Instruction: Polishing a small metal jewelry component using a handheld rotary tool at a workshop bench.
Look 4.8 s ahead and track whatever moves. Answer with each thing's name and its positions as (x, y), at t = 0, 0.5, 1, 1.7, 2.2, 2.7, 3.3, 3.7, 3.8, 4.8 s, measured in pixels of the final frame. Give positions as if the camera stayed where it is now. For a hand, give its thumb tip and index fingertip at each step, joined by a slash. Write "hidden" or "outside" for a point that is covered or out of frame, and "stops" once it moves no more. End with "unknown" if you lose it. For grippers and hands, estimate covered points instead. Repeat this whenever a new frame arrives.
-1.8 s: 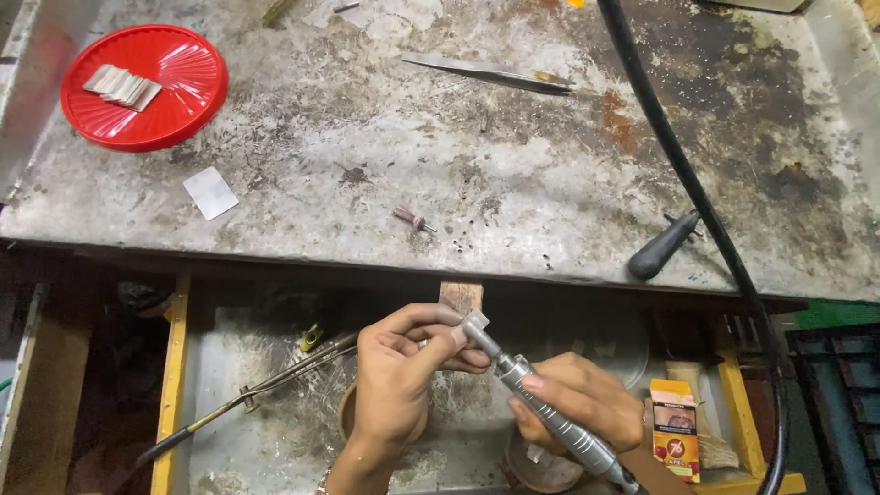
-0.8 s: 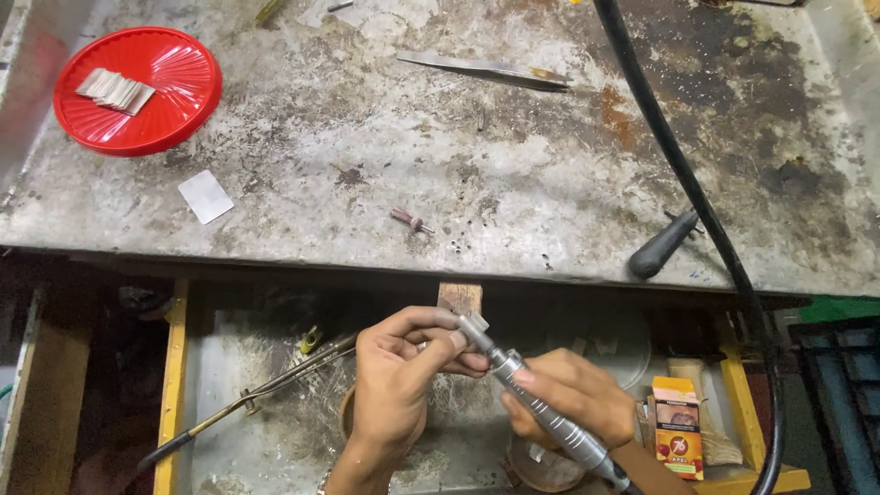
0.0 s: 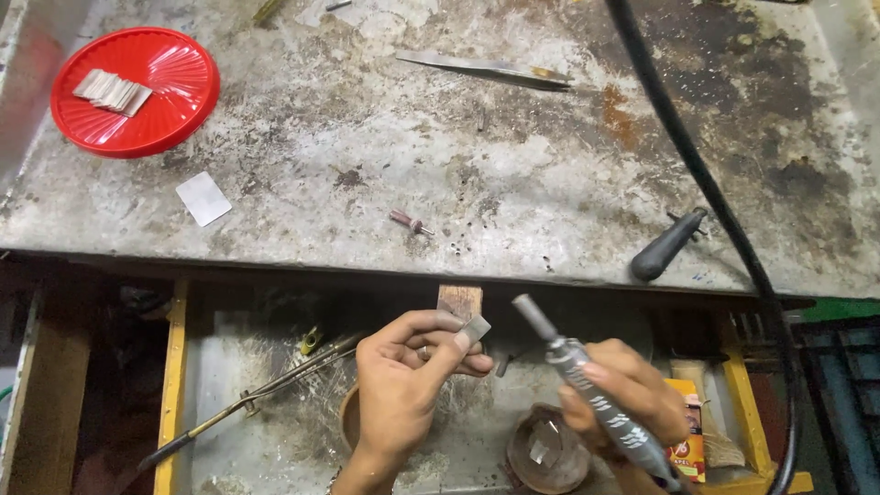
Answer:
silver rotary tool handpiece: (602, 399) (589, 396) (568, 409) (569, 405) (556, 412) (571, 401) (570, 399) (571, 404) (572, 402) (551, 402)
small rectangular metal piece: (474, 330) (475, 327) (471, 327) (471, 327) (474, 326) (472, 326) (438, 334) (446, 337) (446, 336) (458, 335)
left hand: (472, 332)/(467, 327) (472, 331)/(452, 317) (467, 331)/(451, 320) (465, 333)/(449, 323) (466, 335)/(447, 327) (467, 334)/(447, 326) (433, 338)/(432, 333) (437, 344)/(441, 335) (438, 344)/(439, 336) (455, 340)/(453, 336)
right hand: (564, 386)/(587, 371) (549, 390)/(563, 365) (529, 403)/(538, 371) (524, 397)/(535, 370) (517, 392)/(526, 372) (530, 388)/(541, 366) (527, 388)/(536, 369) (542, 414)/(547, 372) (538, 411)/(545, 365) (525, 398)/(531, 363)

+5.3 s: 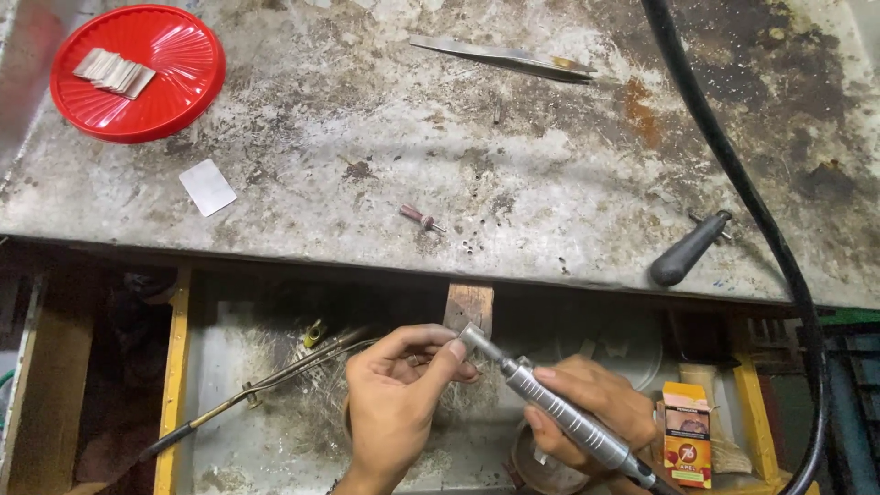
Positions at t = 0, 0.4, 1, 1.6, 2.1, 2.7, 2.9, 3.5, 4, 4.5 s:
silver rotary tool handpiece: (562, 411) (564, 412) (565, 420) (578, 414) (569, 418) (598, 404) (589, 404) (575, 414) stops
right hand: (528, 405)/(538, 370) (532, 398)/(542, 366) (533, 405)/(542, 374) (544, 410)/(558, 370) (534, 420)/(546, 375) (564, 416)/(570, 368) (560, 421)/(564, 369) (540, 410)/(549, 371) stops

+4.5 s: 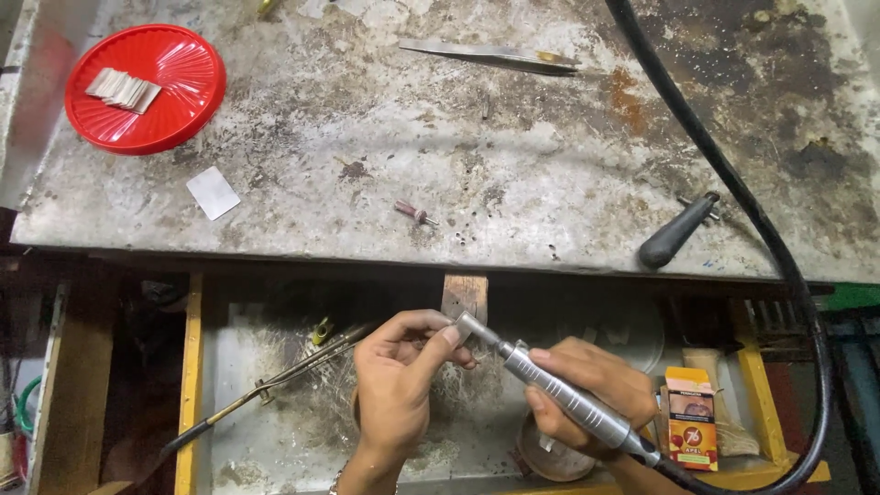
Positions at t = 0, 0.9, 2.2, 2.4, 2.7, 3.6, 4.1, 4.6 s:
silver rotary tool handpiece: (564, 393) (567, 393) (565, 399) (565, 399) (571, 394) (568, 399) (569, 393) (590, 385)
right hand: (531, 390)/(535, 352) (530, 398)/(536, 358) (536, 390)/(540, 358) (537, 390)/(540, 358) (537, 391)/(541, 357) (537, 389)/(541, 358) (536, 388)/(539, 356) (557, 392)/(567, 350)

